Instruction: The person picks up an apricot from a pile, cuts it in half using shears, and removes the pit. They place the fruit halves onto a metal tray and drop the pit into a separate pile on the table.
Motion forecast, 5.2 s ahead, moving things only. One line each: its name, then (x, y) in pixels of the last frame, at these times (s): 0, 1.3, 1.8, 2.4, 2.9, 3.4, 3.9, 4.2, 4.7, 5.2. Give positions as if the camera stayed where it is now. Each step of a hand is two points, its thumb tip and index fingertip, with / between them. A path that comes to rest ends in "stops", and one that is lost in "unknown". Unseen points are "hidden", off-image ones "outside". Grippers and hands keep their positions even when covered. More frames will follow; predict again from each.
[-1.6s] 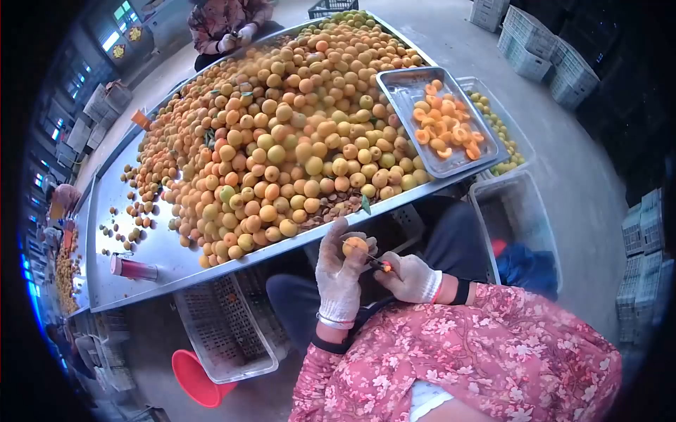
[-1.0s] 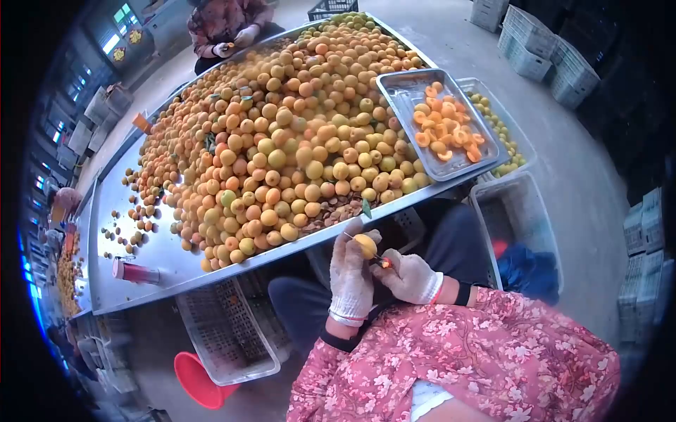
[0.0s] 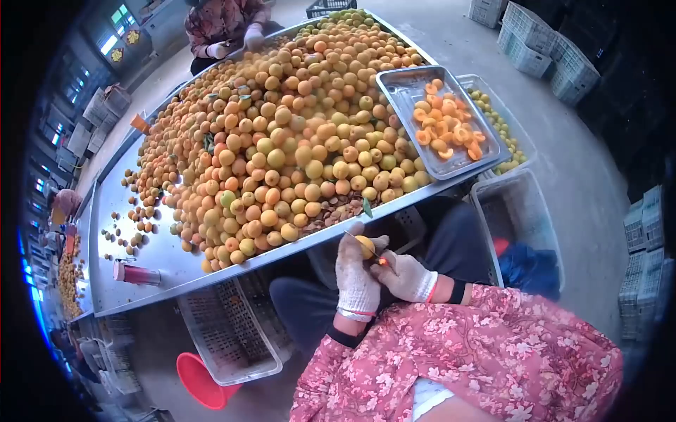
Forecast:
yellow-orange apricot: (363, 247) (361, 247) (367, 252) (367, 249) (321, 209) (285, 182) (278, 190) stops
red-handled pitting knife: (379, 260) (374, 253) (380, 259) (384, 261) (338, 220) (307, 194) (297, 203) stops
small yellow apricot: hidden hidden hidden hidden hidden (302, 123) (307, 120) (281, 96) (273, 87) (263, 78)
left hand: (348, 239)/(362, 225) (356, 240)/(361, 232) (360, 240)/(364, 237) (363, 248)/(363, 229) (322, 207)/(324, 195) (273, 178)/(290, 172) (264, 186)/(285, 178) (268, 187)/(285, 178) stops
right hand: (373, 269)/(376, 264) (368, 264)/(376, 260) (375, 268)/(379, 279) (377, 267)/(374, 226) (334, 231)/(326, 197) (305, 130)/(311, 127) (302, 131)/(310, 125) (288, 90)/(284, 94) (277, 86)/(278, 81) (264, 77)/(268, 74)

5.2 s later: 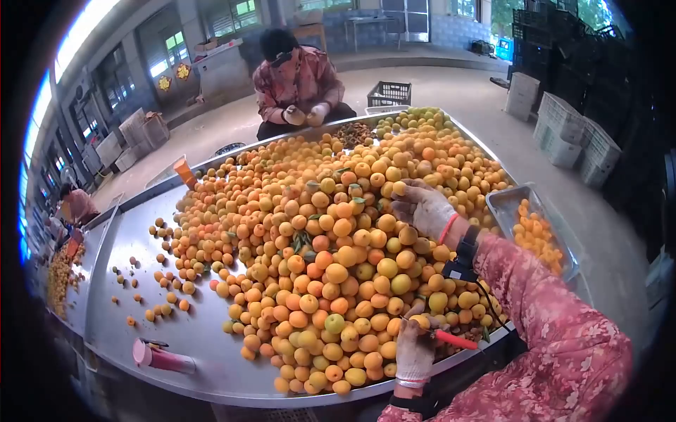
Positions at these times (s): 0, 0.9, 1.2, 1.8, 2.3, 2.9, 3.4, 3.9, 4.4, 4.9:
small yellow apricot: (399, 188) (386, 194) (384, 199) (379, 200) (365, 239) (393, 225) (392, 236) (401, 213) (410, 178) (414, 195)
right hand: (405, 188)/(404, 183) (394, 191)/(391, 189) (390, 197)/(388, 193) (388, 196)/(386, 195) (371, 239)/(362, 230) (403, 227)/(394, 219) (401, 232)/(394, 224) (412, 211)/(403, 206) (418, 174)/(406, 179) (424, 190)/(416, 193)

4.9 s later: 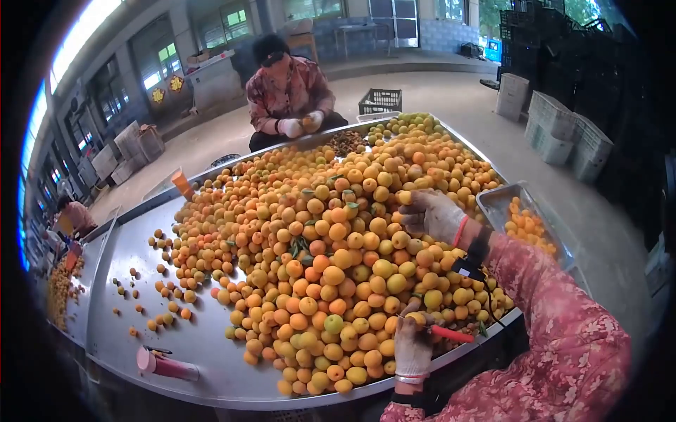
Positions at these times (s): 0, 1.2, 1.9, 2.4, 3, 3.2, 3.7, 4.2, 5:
yellow-orange apricot: (415, 320) (499, 345) (499, 358) (502, 363) (503, 366) (500, 359) (485, 371) (501, 370) (514, 369)
red-handled pitting knife: (441, 332) (500, 353) (496, 360) (509, 370) (512, 371) (508, 362) (503, 377) (511, 357) (523, 356)
left hand: (412, 319)/(417, 305) (510, 344)/(493, 329) (505, 356)/(498, 344) (512, 365)/(500, 350) (511, 371)/(500, 356) (509, 366)/(497, 352) (474, 372)/(479, 355) (494, 367)/(494, 357) (504, 364)/(507, 359)
right hand: (414, 192)/(406, 195) (496, 367)/(493, 351) (497, 375)/(487, 369) (505, 378)/(506, 355) (505, 379)/(502, 349) (504, 368)/(499, 343) (498, 385)/(496, 356) (507, 375)/(504, 360) (519, 382)/(511, 365)

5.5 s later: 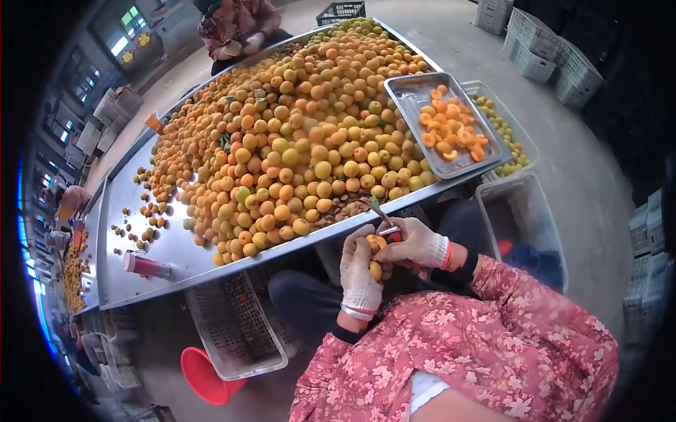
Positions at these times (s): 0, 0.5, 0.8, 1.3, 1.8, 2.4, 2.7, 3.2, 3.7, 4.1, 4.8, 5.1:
yellow-orange apricot: (376, 245) (376, 246) (382, 250) (384, 257) (388, 256) (383, 251) (391, 259) (368, 249) (380, 247) (373, 233) (366, 242) (373, 243)
red-handled pitting knife: (390, 225) (421, 204) (414, 194) (412, 202) (415, 211) (420, 202) (410, 197) (389, 208) (386, 237) (361, 262) (362, 265) (394, 228)
left hand: (359, 238)/(369, 231) (385, 247)/(379, 229) (392, 251)/(386, 233) (398, 256)/(391, 241) (401, 258)/(394, 239) (398, 249)/(396, 243) (389, 244)/(394, 249) (350, 230)/(374, 237) (356, 234)/(374, 231) (342, 235)/(349, 230) (348, 241)/(355, 235) (355, 235)/(364, 231)
right hand: (378, 253)/(373, 236) (400, 201)/(396, 195) (392, 185)/(390, 173) (390, 181)/(391, 182) (407, 184)/(409, 194) (415, 174)/(411, 182) (398, 181)/(398, 182) (374, 217)/(376, 208) (378, 248)/(377, 235) (357, 262)/(348, 256) (360, 261)/(352, 260) (376, 259)/(367, 251)

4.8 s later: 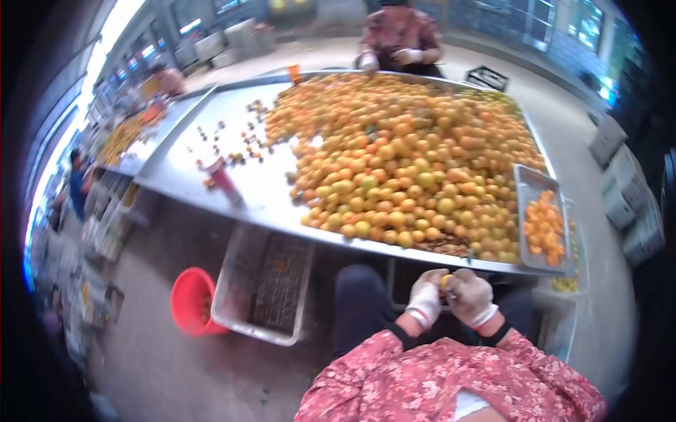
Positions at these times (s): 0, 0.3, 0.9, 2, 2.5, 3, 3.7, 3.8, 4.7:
yellow-orange apricot: (446, 282) (449, 286) (522, 243) (530, 226) stops
red-handled pitting knife: (452, 293) (490, 277) (544, 248) (511, 281) (497, 264) (491, 290) (476, 290) (482, 293) (470, 295)
yellow apricot: (433, 233) (433, 233) (433, 233) (447, 205) (460, 258) (468, 286) (455, 294) (451, 286) (452, 276)
left hand: (440, 271)/(446, 270) (449, 270)/(454, 271) (470, 265)/(472, 264) (452, 206)/(448, 196) (458, 244)/(471, 244) (483, 275)/(480, 275) (470, 280)/(464, 286) (448, 263)/(463, 275) (444, 255)/(469, 268)
right hand: (451, 290)/(449, 285) (461, 295)/(462, 285) (531, 244)/(540, 234) (507, 274)/(500, 281) (492, 269)/(487, 271) (488, 294)/(490, 296) (471, 287)/(469, 310) (483, 283)/(477, 311) (463, 298)/(465, 297)

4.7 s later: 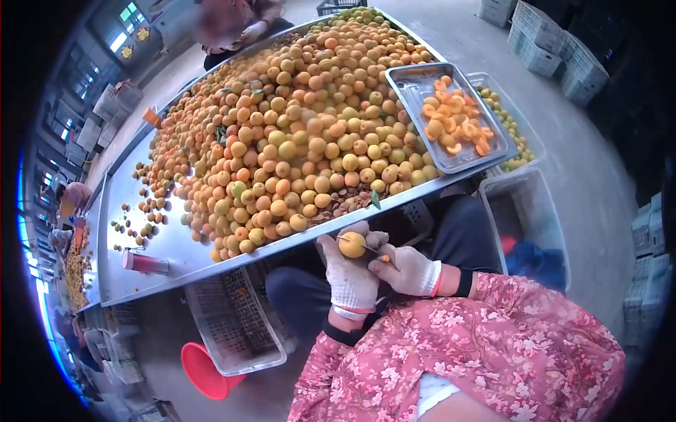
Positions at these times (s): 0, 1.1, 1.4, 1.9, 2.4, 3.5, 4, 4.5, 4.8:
red-handled pitting knife: (381, 256) (383, 245) (382, 247) (380, 244) (381, 242) (374, 252) (387, 260) (399, 258) (402, 251)
yellow apricot: (352, 245) (362, 233) (363, 230) (360, 231) (364, 230) (358, 244) (369, 246) (384, 243) (386, 241)
left hand: (320, 235)/(361, 229) (365, 230)/(363, 215) (352, 226)/(375, 217) (347, 228)/(368, 222) (349, 227)/(376, 220) (351, 233)/(355, 226) (371, 246)/(376, 226) (393, 250)/(387, 226) (389, 252)/(386, 227)
right hand: (372, 267)/(379, 259) (374, 257)/(381, 250) (374, 257)/(382, 251) (370, 254)/(373, 252) (374, 252)/(380, 245) (368, 261)/(378, 272) (376, 269)/(384, 258) (392, 261)/(395, 218) (392, 259)/(389, 226)

